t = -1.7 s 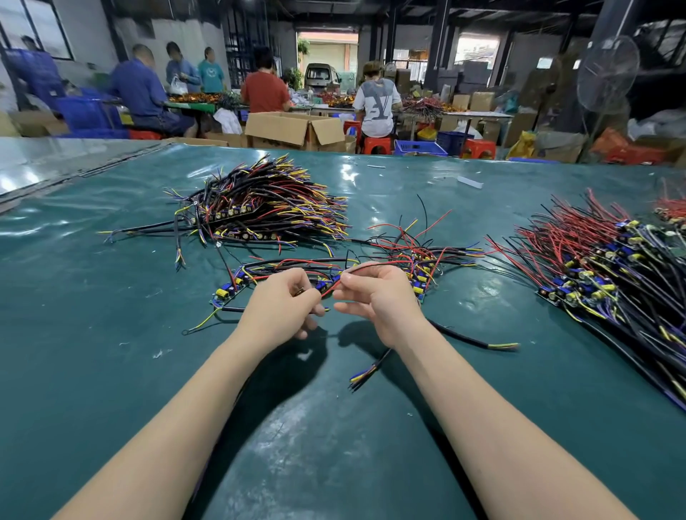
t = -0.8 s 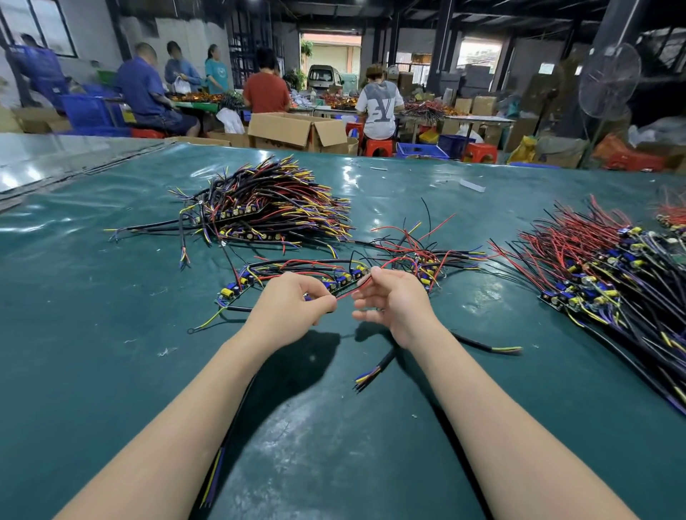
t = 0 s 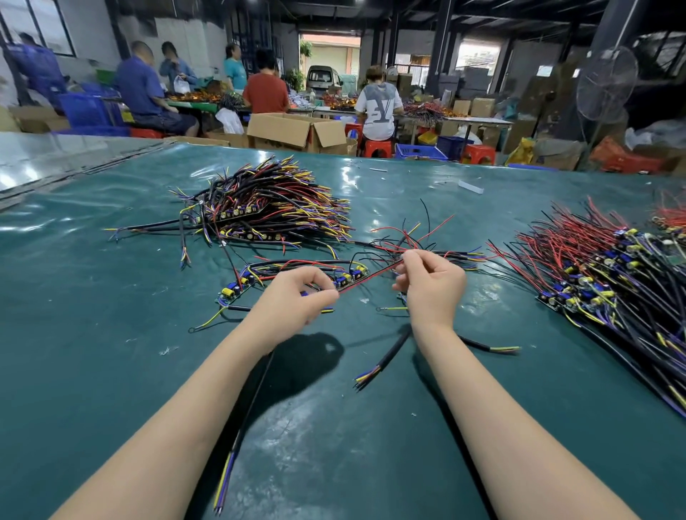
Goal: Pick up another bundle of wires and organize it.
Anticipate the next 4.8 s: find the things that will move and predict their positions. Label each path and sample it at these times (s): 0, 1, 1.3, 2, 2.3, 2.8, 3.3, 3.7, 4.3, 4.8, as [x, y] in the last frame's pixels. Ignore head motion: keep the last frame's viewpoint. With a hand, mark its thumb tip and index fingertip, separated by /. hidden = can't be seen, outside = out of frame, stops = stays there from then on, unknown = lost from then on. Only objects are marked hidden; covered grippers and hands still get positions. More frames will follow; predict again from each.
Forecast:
small circuit board with red and black wires and black cable: [305, 295] [315, 307] [315, 306] [297, 296] [303, 298] [277, 297] [298, 306] [303, 317] [290, 309] [276, 304]
left hand: [332, 293]/[329, 299] [322, 300]/[329, 290] [331, 297]/[332, 302] [327, 286]/[327, 298] [337, 292]/[348, 297] [307, 280]/[317, 293] [325, 292]/[344, 288] [305, 306]/[318, 296] [312, 305]/[317, 299] [321, 304]/[306, 319]
right hand: [407, 257]/[397, 269] [329, 284]/[329, 293] [343, 275]/[347, 273] [380, 251]/[380, 254] [391, 258]/[392, 259] [383, 275]/[390, 282] [389, 263]/[399, 272] [358, 258]/[360, 263] [332, 301]/[340, 318] [359, 306]/[369, 321]

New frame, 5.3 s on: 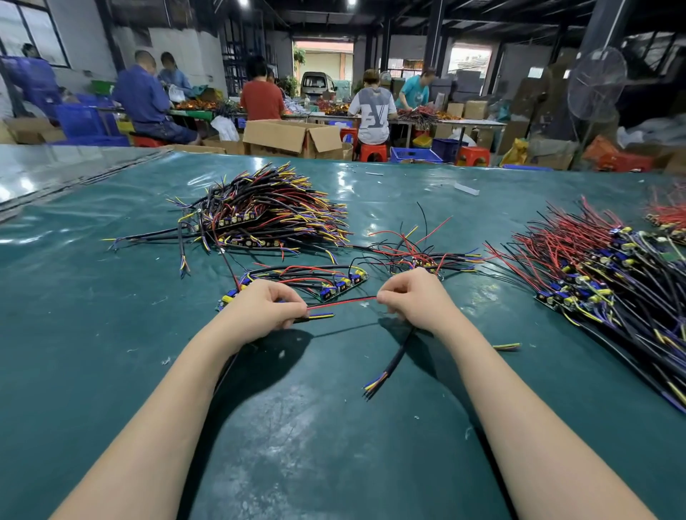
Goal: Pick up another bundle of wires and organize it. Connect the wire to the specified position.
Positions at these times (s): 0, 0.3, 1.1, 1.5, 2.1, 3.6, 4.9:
small circuit board with red and black wires and black cable: [277, 309] [280, 308] [276, 322] [273, 328] [275, 331] [311, 289] [232, 268]
left hand: [307, 307]/[306, 319] [311, 309]/[305, 319] [310, 323]/[302, 324] [303, 320]/[304, 326] [316, 319]/[315, 327] [312, 274]/[308, 272] [251, 265]/[232, 258]
right hand: [379, 296]/[377, 305] [378, 296]/[390, 306] [380, 285]/[382, 295] [388, 266]/[396, 276] [393, 265]/[395, 279] [319, 297]/[326, 300] [339, 310]/[342, 323]

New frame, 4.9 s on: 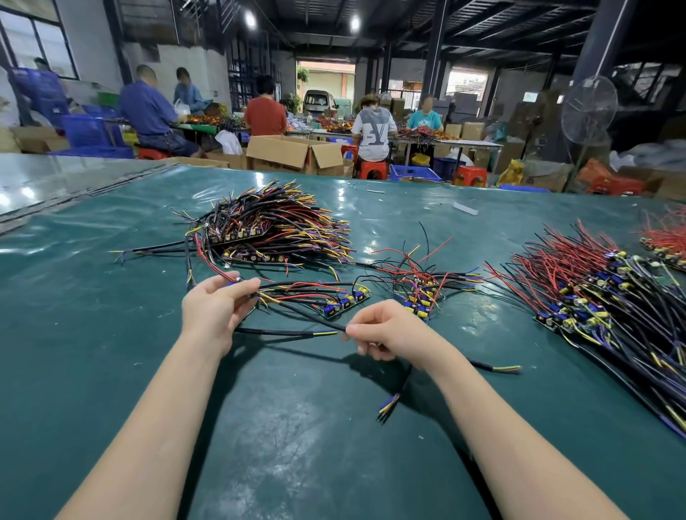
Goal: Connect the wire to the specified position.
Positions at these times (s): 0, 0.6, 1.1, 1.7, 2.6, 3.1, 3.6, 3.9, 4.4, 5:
small circuit board with red and black wires and black cable: [242, 287] [264, 284] [323, 293] [384, 285] [578, 304] [561, 326] stops
small circuit board with red and black wires and black cable: [234, 316] [234, 316] [234, 316] [234, 316] [234, 316] [234, 316] [246, 312] [253, 310] [236, 266] [297, 274]
small circuit board with red and black wires and black cable: [250, 301] [250, 301] [250, 301] [250, 301] [250, 301] [250, 301] [250, 301] [257, 300] [254, 249] [317, 257]
left hand: [257, 282]/[239, 275] [287, 280]/[254, 270] [315, 280]/[307, 281] [210, 270]/[207, 276] [312, 308]/[324, 310] [293, 317]/[296, 317] [315, 314]/[322, 315] [262, 324]/[250, 299] [239, 274]/[224, 265] [289, 293]/[294, 272]
right hand: [343, 328]/[346, 342] [411, 253]/[411, 238] [317, 290]/[314, 275] [375, 278]/[383, 276] [542, 306]/[550, 298] [391, 315]/[388, 311] [341, 327]/[344, 325] [325, 352]/[334, 359] [351, 314]/[347, 298] [363, 304]/[358, 296]

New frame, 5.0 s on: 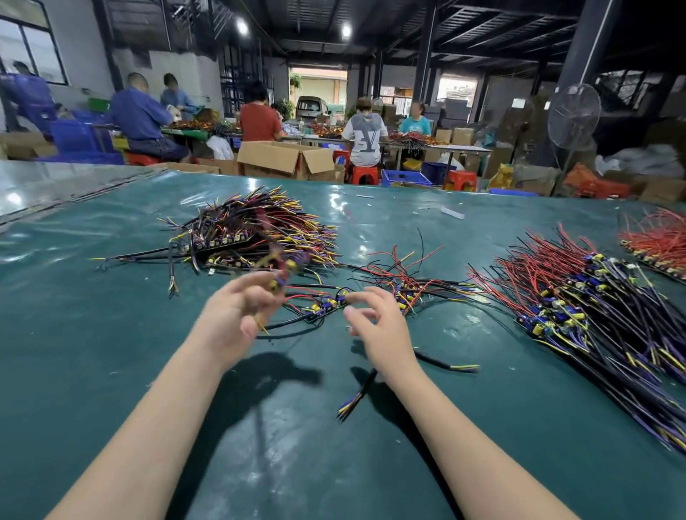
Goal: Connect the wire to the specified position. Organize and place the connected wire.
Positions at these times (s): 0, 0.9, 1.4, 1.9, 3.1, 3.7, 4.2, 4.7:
small circuit board with red and black wires and black cable: [278, 279] [337, 318] [338, 326] [346, 306] [336, 333] [316, 335] [322, 341] [325, 341]
small circuit board with red and black wires and black cable: [296, 262] [313, 318] [314, 323] [315, 312] [258, 321] stops
left hand: [270, 297]/[274, 277] [322, 329]/[310, 307] [328, 345]/[316, 309] [311, 324]/[299, 299] [317, 361]/[338, 329] [319, 320]/[319, 331] [341, 329]/[327, 345] [333, 320]/[330, 337]
right hand: [345, 308]/[340, 300] [337, 315]/[334, 316] [341, 325]/[329, 322] [343, 308]/[340, 297] [341, 319]/[352, 318] [332, 327]/[337, 325] [335, 333]/[337, 331] [331, 333]/[330, 332]

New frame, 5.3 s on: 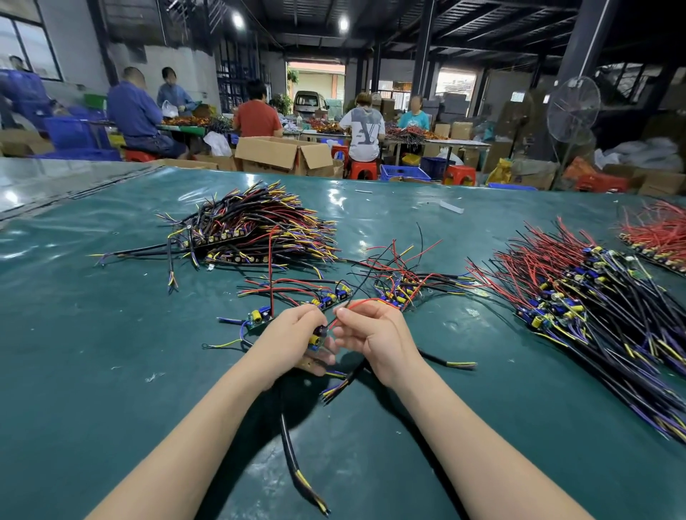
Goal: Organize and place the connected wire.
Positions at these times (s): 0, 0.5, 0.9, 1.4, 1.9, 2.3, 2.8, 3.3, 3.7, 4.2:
small circuit board with red and black wires and black cable: [316, 336] [319, 340] [315, 339] [312, 340] [314, 340] [296, 333] [308, 339] [307, 334] [303, 330] [298, 332]
left hand: [323, 319]/[329, 329] [325, 328]/[332, 344] [320, 325]/[331, 342] [323, 326]/[337, 342] [338, 328]/[342, 344] [322, 315]/[335, 326] [322, 332]/[326, 350] [317, 329]/[318, 346] [330, 312]/[340, 324] [327, 321]/[334, 333]
right hand: [333, 311]/[335, 315] [331, 314]/[329, 315] [338, 305]/[329, 312] [338, 306]/[329, 321] [338, 308]/[347, 326] [341, 308]/[339, 303] [329, 318]/[331, 323] [329, 313]/[328, 314] [343, 301]/[348, 298] [350, 305]/[352, 299]

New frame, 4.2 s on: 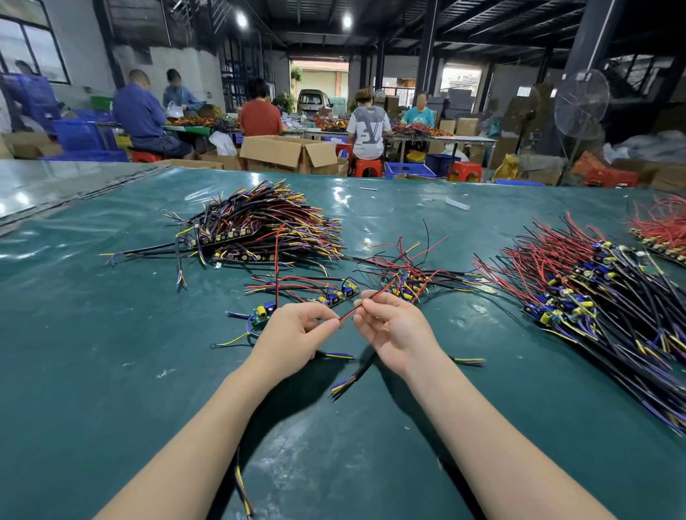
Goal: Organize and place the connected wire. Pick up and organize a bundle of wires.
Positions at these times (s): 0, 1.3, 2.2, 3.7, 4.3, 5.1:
small circuit board with red and black wires and black cable: [305, 329] [305, 331] [306, 334] [323, 350] [319, 354] [326, 346]
left hand: [334, 319]/[342, 330] [341, 312]/[339, 337] [343, 314]/[347, 334] [336, 336]/[330, 319] [335, 338]/[334, 315] [331, 336]/[338, 315]
right hand: [357, 302]/[359, 296] [379, 295]/[384, 289] [387, 277]/[374, 289] [342, 317]/[346, 314] [338, 323]/[336, 322] [340, 315]/[344, 320]

